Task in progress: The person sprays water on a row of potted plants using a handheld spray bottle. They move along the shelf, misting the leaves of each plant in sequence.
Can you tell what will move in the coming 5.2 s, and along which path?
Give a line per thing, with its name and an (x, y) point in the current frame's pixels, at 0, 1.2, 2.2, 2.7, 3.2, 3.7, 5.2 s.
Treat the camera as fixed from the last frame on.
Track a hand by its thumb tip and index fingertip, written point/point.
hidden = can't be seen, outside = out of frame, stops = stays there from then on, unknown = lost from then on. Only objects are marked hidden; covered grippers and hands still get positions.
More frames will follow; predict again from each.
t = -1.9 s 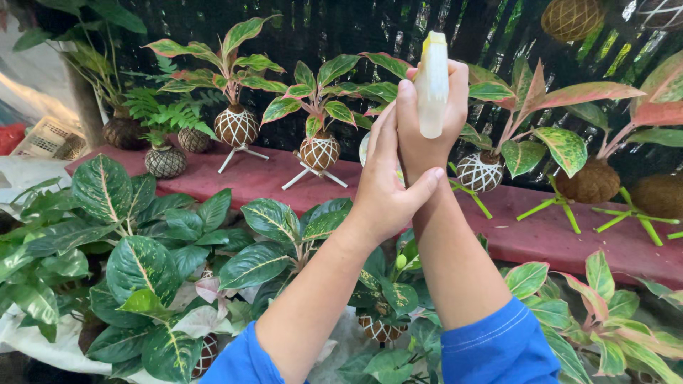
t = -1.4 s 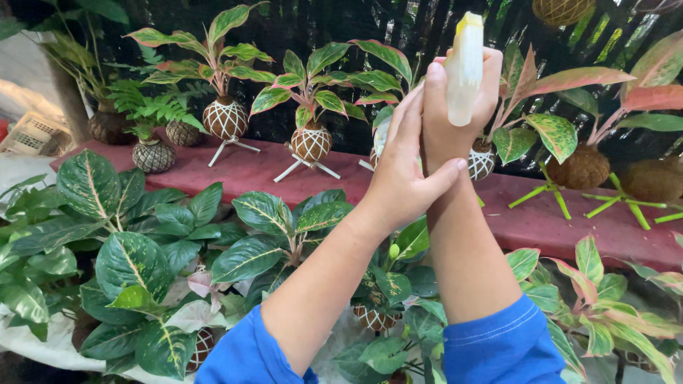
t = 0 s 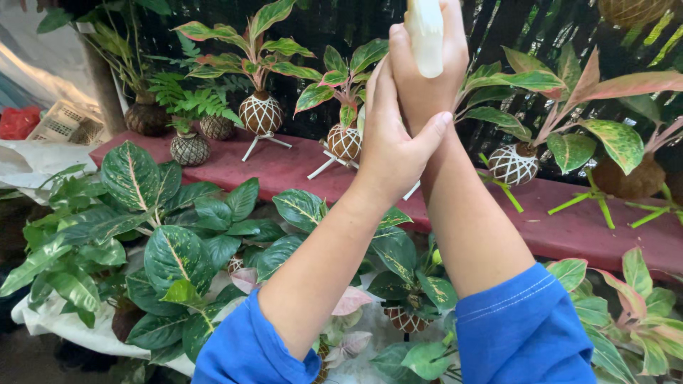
clear spray bottle with yellow nozzle: (426, 51) (539, 90) outside outside outside outside outside
left hand: (444, 118)/(398, 49) (524, 161)/(503, 72) outside outside outside outside/(676, 129) outside
right hand: (400, 33)/(418, 10) (515, 57)/(540, 45) outside outside outside (682, 117)/outside outside

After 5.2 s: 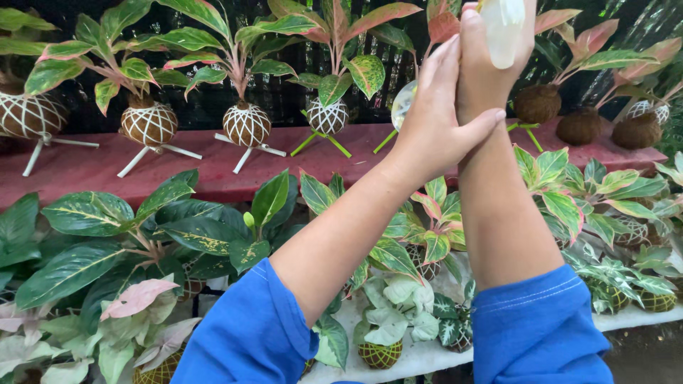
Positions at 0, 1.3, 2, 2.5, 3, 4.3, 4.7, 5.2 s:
clear spray bottle with yellow nozzle: (502, 43) (581, 32) (565, 53) (546, 68) (603, 60) outside outside outside
left hand: (499, 115)/(460, 30) (560, 101)/(537, 11) (538, 123)/(529, 34) (527, 135)/(507, 51) (581, 125)/(565, 39) outside/(666, 63) (680, 133)/(660, 55) (668, 111)/(652, 32)
right hand: (471, 23)/(484, 12) (516, 9)/outside (544, 17)/(567, 12) (521, 37)/(538, 28) (580, 16)/(594, 25) (674, 47)/outside (669, 40)/outside (662, 17)/(682, 13)

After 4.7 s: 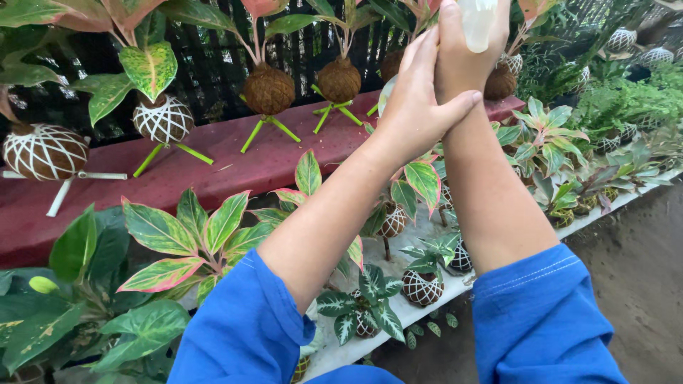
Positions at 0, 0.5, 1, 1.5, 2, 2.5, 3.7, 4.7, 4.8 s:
clear spray bottle with yellow nozzle: (477, 32) (464, 15) outside outside (514, 31) (515, 166) (453, 267) outside outside
left hand: (475, 96)/(441, 19) (460, 77)/outside (462, 58)/outside (541, 37)/outside (526, 85)/(492, 24) (521, 223)/(488, 163) (444, 324)/(430, 277) outside outside
right hand: (450, 2)/outside outside outside outside (488, 10)/outside (491, 162)/(490, 142) (442, 263)/(428, 239) outside outside

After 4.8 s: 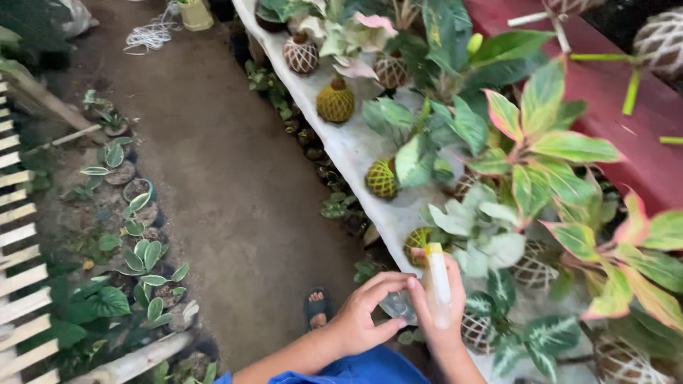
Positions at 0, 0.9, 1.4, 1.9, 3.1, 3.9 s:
clear spray bottle with yellow nozzle: (434, 292) (236, 131) (222, 68) (203, 33) outside outside
left hand: (401, 323)/(409, 281) (233, 166)/(223, 130) (213, 97)/(210, 69) (189, 57)/(188, 28) outside outside
right hand: (410, 278)/(424, 251) (220, 129)/(224, 117) (210, 68)/(217, 57) (198, 37)/(205, 25) outside outside

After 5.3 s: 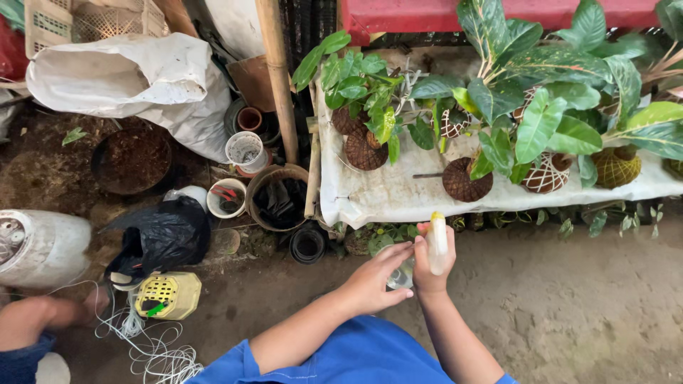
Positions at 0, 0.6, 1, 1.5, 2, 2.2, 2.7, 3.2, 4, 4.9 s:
clear spray bottle with yellow nozzle: (434, 252) (418, 238) (404, 217) (378, 194) (387, 191) (395, 191) (382, 189) (378, 190) (423, 223) (424, 235)
left hand: (408, 296)/(413, 247) (405, 288)/(401, 239) (397, 265)/(388, 221) (381, 241)/(364, 203) (389, 241)/(372, 194) (393, 244)/(379, 192) (388, 240)/(366, 193) (384, 239)/(363, 196) (412, 276)/(404, 221) (414, 287)/(406, 232)
right hand: (419, 238)/(427, 225) (402, 230)/(408, 217) (389, 211)/(393, 199) (363, 192)/(366, 180) (371, 185)/(377, 175) (377, 186)/(385, 174) (367, 184)/(373, 168) (364, 187)/(367, 174) (405, 212)/(412, 204) (409, 224)/(416, 217)

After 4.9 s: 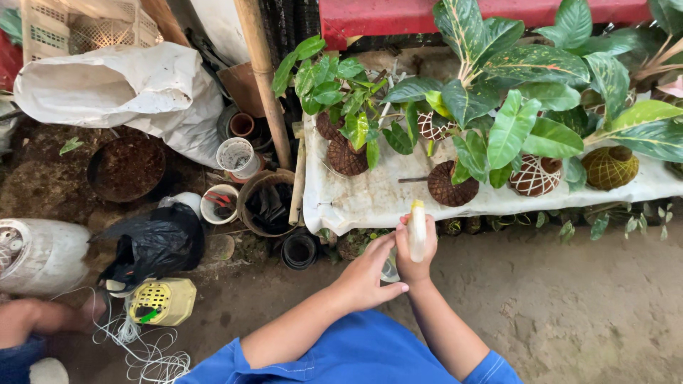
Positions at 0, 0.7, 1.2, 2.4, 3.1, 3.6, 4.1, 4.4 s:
clear spray bottle with yellow nozzle: (415, 239) (398, 247) (401, 244) (476, 222) (488, 200) (490, 196) (496, 222) (482, 237)
left hand: (405, 291)/(397, 236) (394, 297)/(382, 243) (399, 297)/(386, 240) (451, 283)/(452, 213) (470, 268)/(466, 200) (460, 263)/(461, 194) (454, 281)/(469, 212) (445, 291)/(461, 224)
right hand: (400, 228)/(407, 221) (384, 235)/(391, 223) (387, 234)/(394, 222) (456, 205)/(471, 194) (466, 187)/(476, 175) (469, 181)/(480, 169) (481, 203)/(494, 194) (467, 217)/(480, 209)

